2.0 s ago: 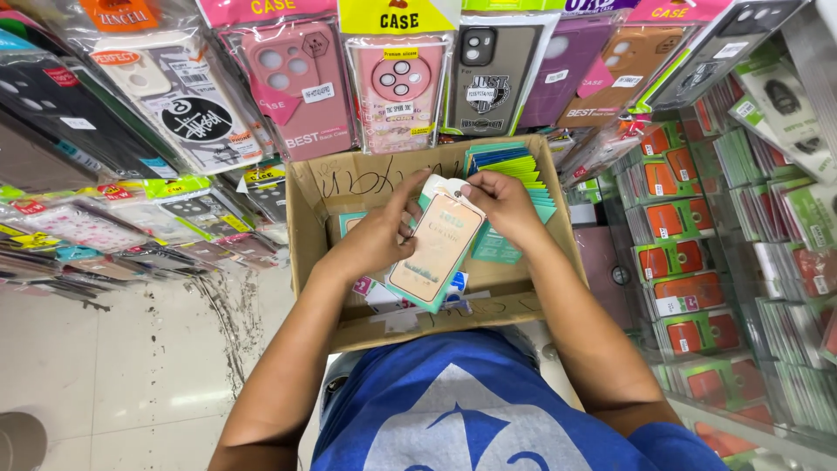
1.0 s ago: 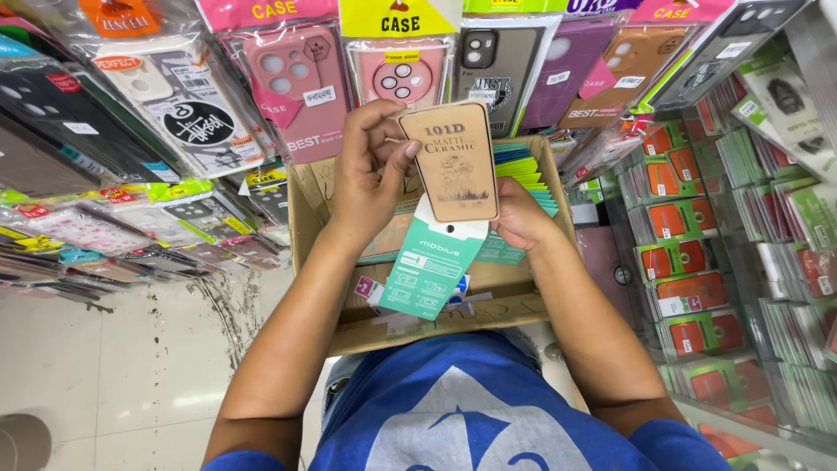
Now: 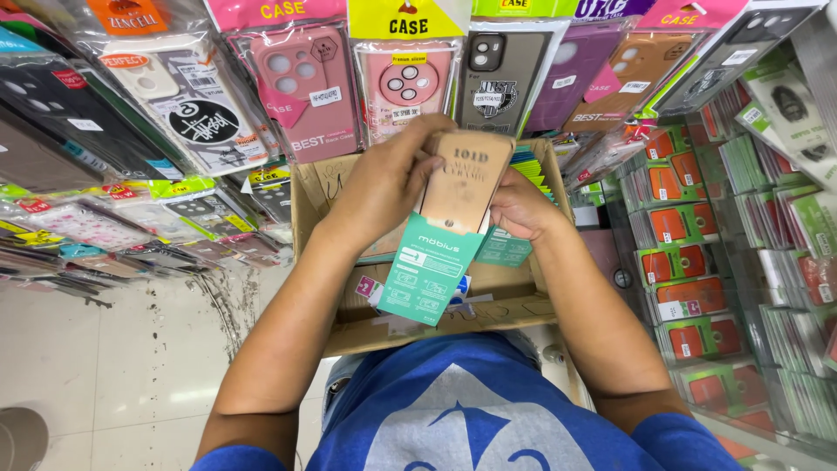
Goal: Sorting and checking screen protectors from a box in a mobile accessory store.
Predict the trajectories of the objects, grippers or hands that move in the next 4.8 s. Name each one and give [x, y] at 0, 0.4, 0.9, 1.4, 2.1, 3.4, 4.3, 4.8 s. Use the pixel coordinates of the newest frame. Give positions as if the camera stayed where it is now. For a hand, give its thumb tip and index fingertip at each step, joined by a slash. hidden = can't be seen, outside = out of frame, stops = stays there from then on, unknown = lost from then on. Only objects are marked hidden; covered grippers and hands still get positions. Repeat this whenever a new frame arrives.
teal Mobius sleeve: [430, 266] [442, 259] [454, 232] [453, 206] [467, 222] stops
tan 101D screen protector: [464, 181] [469, 205] [452, 188] hidden hidden hidden hidden hidden
left hand: [436, 159]/[446, 121] [450, 182]/[466, 162] [430, 178]/[433, 163] [430, 218]/[431, 204] [429, 276]/[438, 270] [436, 278]/[441, 274] [437, 281]/[437, 279] [441, 282]/[446, 273]
right hand: [473, 189]/[456, 175] [482, 183]/[468, 183] [485, 170]/[473, 163] [440, 248]/[482, 168] [458, 256]/[483, 191] [455, 265]/[477, 196] stops

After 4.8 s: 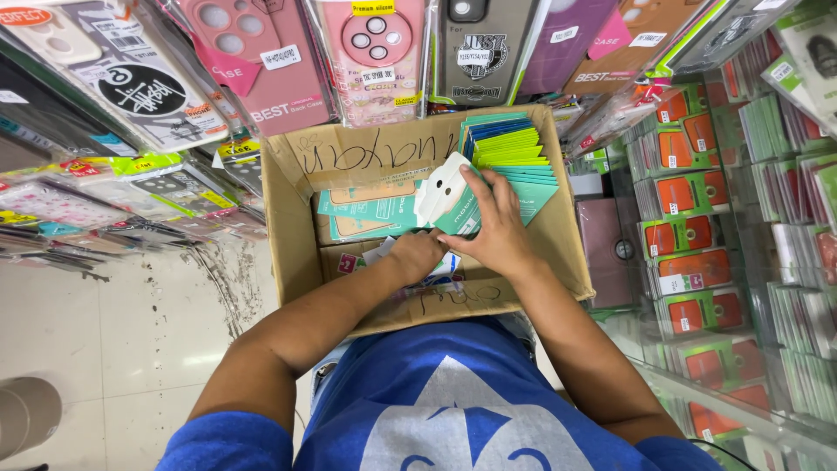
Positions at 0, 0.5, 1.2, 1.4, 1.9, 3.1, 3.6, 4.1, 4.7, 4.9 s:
left hand: [433, 255]/[439, 246] [435, 259]/[449, 248] [432, 252]/[431, 251] [431, 245]/[433, 234] [417, 191]/[404, 189] [453, 207]/[433, 187] [415, 183]/[413, 179] [447, 217]/[434, 201] [442, 209]/[431, 188] [444, 210]/[431, 190]
right hand: [441, 240]/[466, 167] [443, 242]/[464, 167] [443, 242]/[463, 168] [443, 240]/[466, 166] [441, 243]/[465, 170] [438, 242]/[461, 172] [438, 248]/[463, 172] [439, 247]/[452, 183] [438, 245]/[473, 168] [438, 245]/[472, 168]

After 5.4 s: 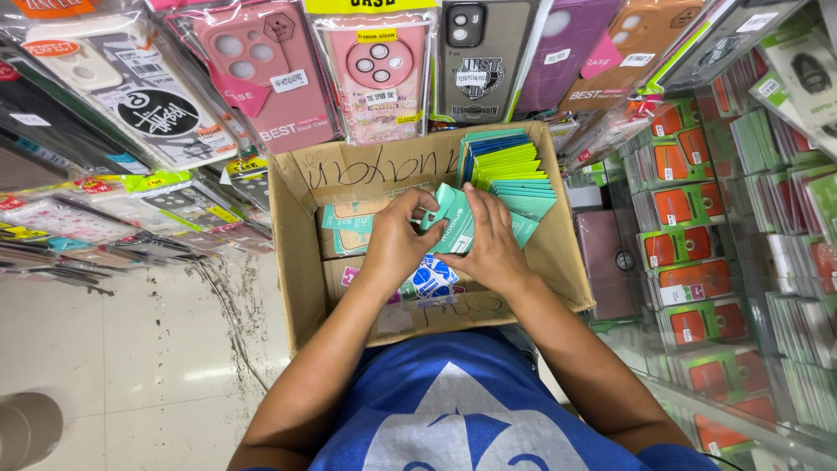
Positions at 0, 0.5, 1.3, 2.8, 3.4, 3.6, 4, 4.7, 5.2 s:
teal Mobius sleeve: [452, 222] [451, 224] [500, 224] [523, 222] stops
teal Mobius sleeve: [379, 232] [379, 232] [379, 232] [404, 261] [401, 276] [403, 274] [402, 276] [407, 272] [422, 277]
tan 101D screen protector: hidden hidden [386, 207] [392, 232] [432, 180] [448, 172] [452, 187] [452, 202] [453, 215]
left hand: [444, 224]/[430, 206] [448, 227]/[427, 206] [387, 214]/[389, 199] [397, 222]/[393, 214] [422, 177]/[412, 162] [432, 167]/[422, 151] [443, 180]/[437, 164] [451, 173]/[462, 139] [452, 208]/[458, 180]
right hand: [438, 258]/[470, 185] [436, 258]/[467, 189] [531, 217]/[537, 203] [448, 208]/[454, 191] [455, 208]/[439, 200] [450, 208]/[434, 190] [452, 204]/[438, 183] [463, 202]/[448, 170] [474, 188]/[463, 189]

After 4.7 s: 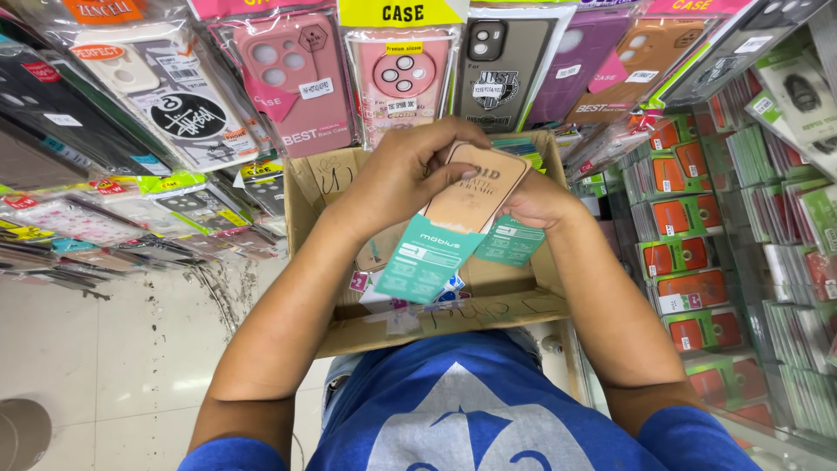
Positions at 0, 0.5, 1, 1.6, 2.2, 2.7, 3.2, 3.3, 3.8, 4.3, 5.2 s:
teal Mobius sleeve: [426, 259] [439, 266] [447, 200] [469, 207] [460, 215] [459, 215] stops
white wipe packet with pink and green labels: hidden hidden hidden hidden hidden hidden [420, 267] [420, 264] [424, 259] [414, 220] [431, 204]
left hand: [469, 167]/[481, 134] [467, 203]/[474, 175] [439, 196]/[432, 170] [405, 258]/[408, 229] [397, 243]/[407, 214] [406, 287]/[425, 255] [412, 272]/[420, 258] [413, 268]/[419, 254] [421, 268]/[416, 255] [409, 224]/[407, 215] [428, 207]/[428, 177]
right hand: [474, 201]/[459, 172] [483, 190]/[473, 190] [465, 185]/[485, 137] [457, 248]/[490, 183] [449, 261]/[486, 184] [448, 262]/[483, 184] [449, 262]/[483, 185] [449, 262]/[483, 185] [450, 261]/[483, 184] [449, 265]/[481, 186] [449, 261]/[474, 186]

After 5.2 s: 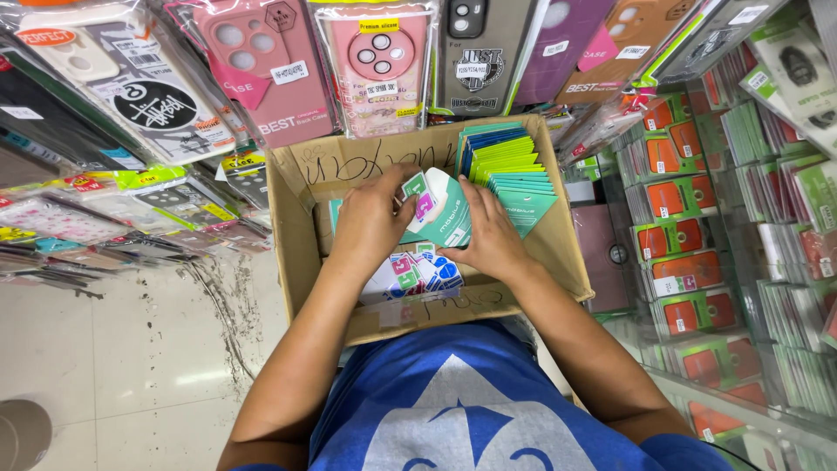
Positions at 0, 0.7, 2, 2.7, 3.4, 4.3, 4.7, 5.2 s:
teal Mobius sleeve: [445, 212] [446, 212] [448, 218] [446, 217] [454, 251] [487, 238] [501, 253] [501, 253]
tan 101D screen protector: [380, 228] [380, 228] [380, 228] [380, 228] [380, 228] [380, 228] [383, 243] [390, 246]
left hand: [416, 202]/[415, 171] [422, 196]/[421, 180] [434, 217]/[425, 198] [433, 214]/[423, 196] [442, 234]/[439, 223] [394, 233]/[387, 214] [385, 237]/[389, 219] [386, 248]/[390, 206]
right hand: [441, 254]/[464, 177] [441, 254]/[467, 175] [439, 257]/[456, 180] [438, 256]/[458, 179] [452, 232]/[458, 195] [487, 216]/[494, 194] [440, 215]/[439, 189] [449, 224]/[454, 193]

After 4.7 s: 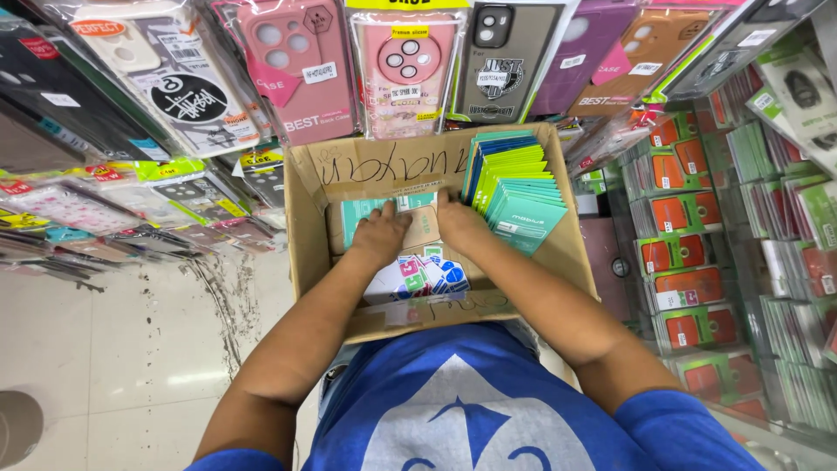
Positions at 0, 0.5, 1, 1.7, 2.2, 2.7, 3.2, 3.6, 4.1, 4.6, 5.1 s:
teal Mobius sleeve: [395, 218] [398, 223] [412, 250] [431, 253] [423, 256] [426, 255] [423, 255] [436, 256] [442, 249] [467, 222] [458, 186]
tan 101D screen protector: [409, 229] [415, 234] [462, 205] [459, 142] [465, 131] [461, 129] [473, 147] [476, 156] [471, 184] [482, 197] hidden
left hand: [395, 238]/[400, 221] [395, 249]/[401, 208] [416, 252]/[412, 191] [418, 151]/[412, 141] [437, 119]/[425, 96] [434, 116]/[426, 96] [446, 128]/[434, 106] [456, 128]/[461, 76] [442, 158]/[450, 132] [456, 217]/[457, 196] [443, 203]/[442, 168]
right hand: [449, 219]/[449, 194] [459, 228]/[464, 198] [462, 214]/[461, 214] [493, 194]/[489, 191] [482, 180]/[461, 170] [484, 170]/[467, 158] [483, 168]/[466, 157] [489, 165]/[470, 146] [486, 177]/[471, 165] [490, 167]/[488, 163] [434, 234]/[495, 156]

